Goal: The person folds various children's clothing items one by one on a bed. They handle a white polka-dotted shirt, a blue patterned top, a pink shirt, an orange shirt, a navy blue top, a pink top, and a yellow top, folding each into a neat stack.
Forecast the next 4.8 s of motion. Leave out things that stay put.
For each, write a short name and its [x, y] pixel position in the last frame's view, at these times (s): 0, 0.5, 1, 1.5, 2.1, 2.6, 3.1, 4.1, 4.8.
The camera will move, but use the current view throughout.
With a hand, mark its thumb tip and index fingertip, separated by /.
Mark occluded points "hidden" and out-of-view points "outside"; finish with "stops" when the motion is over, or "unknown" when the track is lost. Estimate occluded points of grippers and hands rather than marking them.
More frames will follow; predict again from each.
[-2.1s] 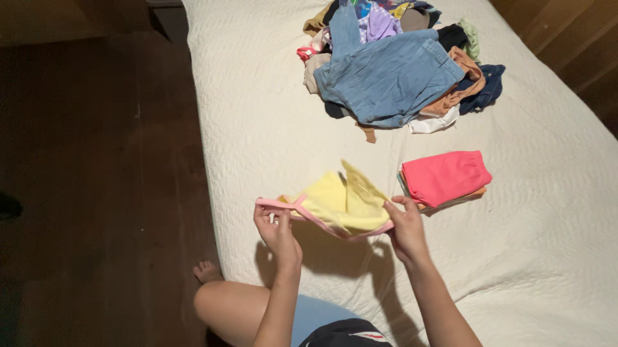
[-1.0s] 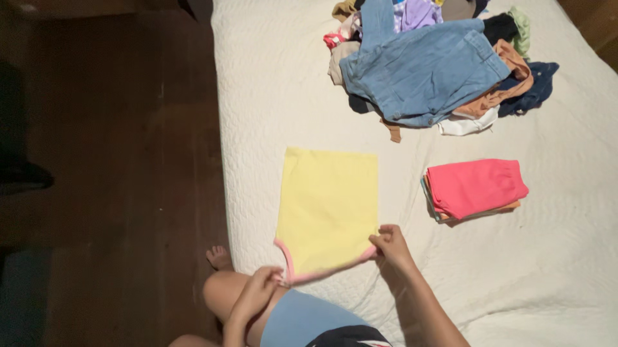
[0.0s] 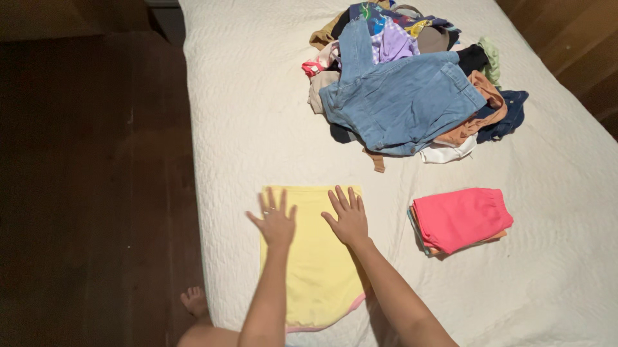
yellow tank top with pink trim: [315, 253] [312, 248] [337, 255] [348, 213] [290, 208] [298, 224] [300, 233] stops
left hand: [292, 207]/[281, 190] [273, 191]/[256, 183] [314, 208]/[306, 197] [299, 255]/[302, 240] [245, 268]/[240, 252] [248, 283]/[251, 275] [245, 263]/[245, 263] [278, 265]/[275, 259] [254, 272]/[241, 255]
right hand: [323, 214]/[331, 190] [353, 188]/[360, 179] [383, 197]/[383, 200] [339, 126]/[341, 120] [282, 268]/[277, 251] [357, 253]/[346, 241] [351, 248]/[352, 246] [323, 258]/[324, 250] [333, 267]/[348, 237]

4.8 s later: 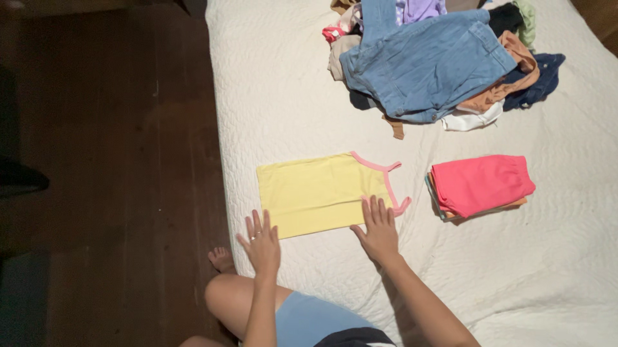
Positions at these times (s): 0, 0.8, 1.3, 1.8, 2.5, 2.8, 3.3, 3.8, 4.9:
yellow tank top with pink trim: [323, 194] [321, 196] [320, 202] [322, 209] [326, 208] [328, 206] [328, 204] [282, 216] [326, 212]
left hand: [276, 228]/[264, 213] [268, 172]/[260, 161] [261, 194]/[258, 190] [255, 227]/[259, 222] [291, 215]/[283, 197] [281, 217]/[255, 206] [281, 217]/[272, 220] [238, 216]/[233, 204] [310, 224]/[298, 208]
right hand: [350, 227]/[365, 200] [347, 161]/[354, 153] [358, 176]/[362, 168] [367, 206]/[370, 202] [351, 203]/[366, 181] [365, 198]/[382, 177] [337, 210]/[340, 191] [277, 231]/[277, 212] [354, 205]/[360, 197]

